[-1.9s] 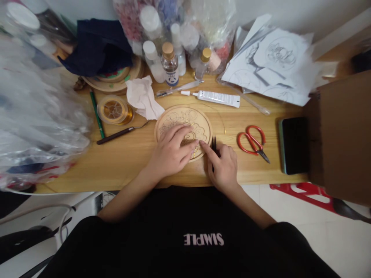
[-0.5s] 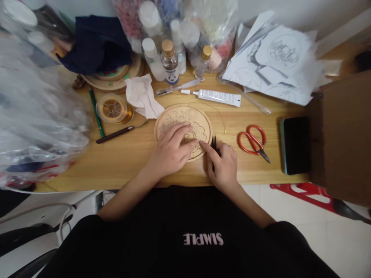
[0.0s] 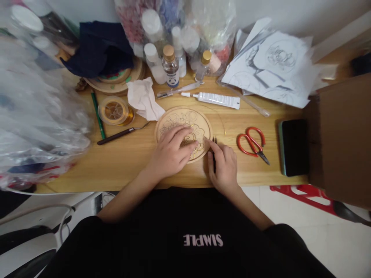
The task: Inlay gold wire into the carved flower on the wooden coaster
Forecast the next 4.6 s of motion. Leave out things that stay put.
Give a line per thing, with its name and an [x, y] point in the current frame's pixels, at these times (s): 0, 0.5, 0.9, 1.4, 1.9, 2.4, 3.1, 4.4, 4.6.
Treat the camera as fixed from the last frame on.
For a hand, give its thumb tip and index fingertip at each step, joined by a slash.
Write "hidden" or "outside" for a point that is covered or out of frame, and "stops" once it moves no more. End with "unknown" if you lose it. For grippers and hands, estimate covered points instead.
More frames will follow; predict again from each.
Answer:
black metal tweezers: [214, 154] [215, 155] [228, 159] [212, 158] [210, 159] [208, 160] [207, 161] [216, 161] [216, 161]
left hand: [192, 149]/[198, 145] [188, 153]/[193, 147] [190, 155]/[194, 141] [191, 162]/[196, 145] stops
right hand: [210, 155]/[207, 139] [210, 153]/[209, 140] [220, 156]/[222, 143] [205, 158]/[205, 147] [203, 157]/[202, 148] [201, 156]/[201, 147] [201, 156]/[202, 148] [207, 157]/[210, 148] [207, 157]/[210, 148]

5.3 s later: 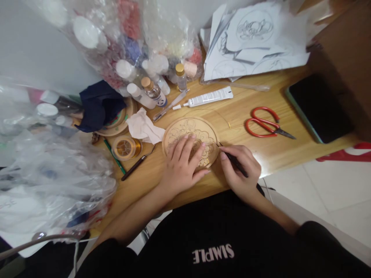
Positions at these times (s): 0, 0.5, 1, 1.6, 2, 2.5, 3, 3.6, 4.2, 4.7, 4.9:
black metal tweezers: [233, 160] [234, 155] [234, 154] [226, 158] [229, 157] [227, 155] [227, 155] [222, 157] stops
right hand: [223, 156]/[220, 149] [227, 155]/[226, 145] [229, 158]/[231, 145] [221, 158]/[219, 150] [223, 157]/[222, 146] [222, 156]/[220, 146] [221, 156]/[219, 145] [220, 157]/[213, 147] stops

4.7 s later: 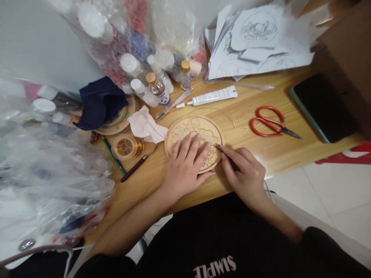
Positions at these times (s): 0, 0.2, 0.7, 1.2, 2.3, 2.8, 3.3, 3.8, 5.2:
black metal tweezers: [228, 158] [228, 158] [236, 151] [230, 152] [228, 153] [227, 155] stops
right hand: [226, 156]/[220, 147] [225, 156]/[219, 147] [230, 152]/[227, 143] [224, 151]/[219, 144] stops

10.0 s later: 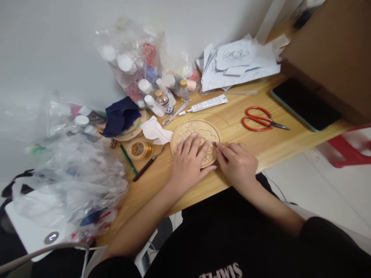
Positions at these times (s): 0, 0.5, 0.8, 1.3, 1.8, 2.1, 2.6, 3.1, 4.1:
black metal tweezers: [221, 152] [222, 153] [221, 152] [229, 146] [217, 154] [215, 154] [216, 154] [220, 152] [217, 153]
right hand: [218, 147]/[216, 144] [218, 148]/[216, 146] [218, 148]/[215, 147] [223, 147]/[222, 137] [218, 155]/[213, 143] [217, 155]/[212, 142] [219, 156]/[213, 144] [220, 150]/[213, 141] [218, 151]/[211, 143]

